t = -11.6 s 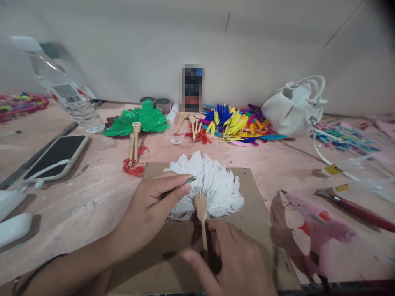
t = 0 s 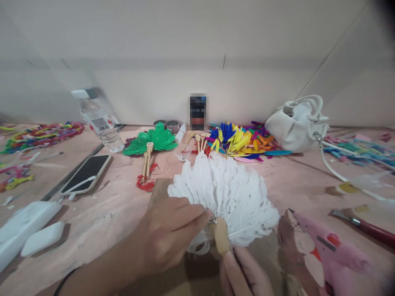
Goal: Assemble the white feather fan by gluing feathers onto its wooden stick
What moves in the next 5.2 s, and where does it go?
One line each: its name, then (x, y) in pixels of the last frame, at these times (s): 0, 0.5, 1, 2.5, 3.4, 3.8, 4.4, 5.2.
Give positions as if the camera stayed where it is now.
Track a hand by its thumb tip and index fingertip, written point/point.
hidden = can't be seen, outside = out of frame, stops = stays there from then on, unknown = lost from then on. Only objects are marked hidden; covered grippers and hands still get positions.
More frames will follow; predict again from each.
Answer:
white feather fan with wooden handle: hidden (220, 213) (220, 215) (225, 225) (202, 217) (199, 214) (199, 214) (196, 215)
metal tweezers: (210, 218) (209, 227) (208, 239) (212, 258) (170, 206) (183, 224) (185, 221) hidden
left hand: (198, 225)/(211, 218) (194, 231)/(211, 222) (194, 247)/(209, 234) (192, 262)/(211, 254) (181, 206)/(190, 202) (178, 222)/(183, 229) (176, 223)/(186, 224) unknown

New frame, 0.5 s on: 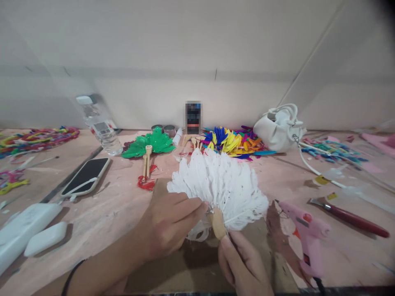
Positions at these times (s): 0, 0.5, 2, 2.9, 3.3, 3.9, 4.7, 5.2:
white feather fan with wooden handle: (217, 201) (217, 202) (222, 207) (201, 208) (198, 207) (198, 207) (195, 207) (192, 205)
metal tweezers: (209, 210) (208, 218) (212, 230) (174, 194) (184, 216) (185, 215) hidden hidden
left hand: (196, 213)/(209, 207) (197, 225)/(209, 215) (196, 235)/(211, 227) (184, 193)/(192, 190) (180, 214)/(184, 220) (177, 216)/(186, 218) unknown
right hand: (223, 234)/(227, 264) (222, 241)/(222, 266) (226, 253)/(224, 278) (214, 246)/(219, 232) (205, 250)/(200, 236) (206, 248)/(202, 247) (204, 245)/(197, 241) (197, 246)/(191, 238)

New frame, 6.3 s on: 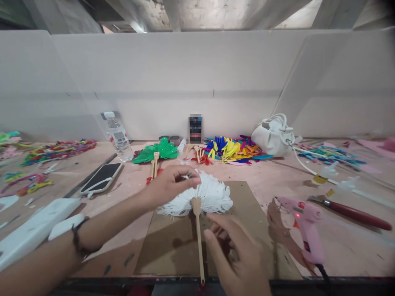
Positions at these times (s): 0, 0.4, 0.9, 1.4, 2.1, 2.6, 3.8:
metal tweezers: (185, 177) (193, 209) (190, 213) (190, 217) (192, 219) (194, 222) (192, 213)
left hand: (201, 177)/(197, 184) (213, 211)/(201, 225) (210, 218)/(203, 228) (210, 225)/(206, 234) (211, 228)/(208, 234) (216, 235)/(210, 241) (209, 220)/(205, 232)
right hand: (212, 230)/(206, 218) (220, 227)/(213, 224) (216, 227)/(209, 224) (217, 232)/(210, 228) (215, 231)/(210, 232) (216, 233)/(215, 239) (270, 226)/(269, 221)

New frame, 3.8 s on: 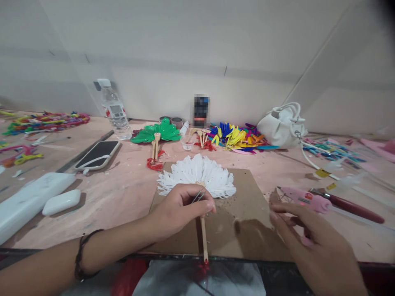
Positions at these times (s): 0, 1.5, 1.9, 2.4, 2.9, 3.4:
metal tweezers: (197, 197) (201, 204) stops
left hand: (216, 204)/(211, 216) (222, 218)/(214, 217) (220, 216)/(213, 215) (217, 222)/(203, 218) (221, 208)/(215, 220) (217, 217)/(206, 214)
right hand: (277, 213)/(274, 208) (224, 221)/(223, 218) (228, 224)/(227, 222) (228, 222)/(227, 220) (233, 219)/(232, 218) (233, 219)/(231, 219)

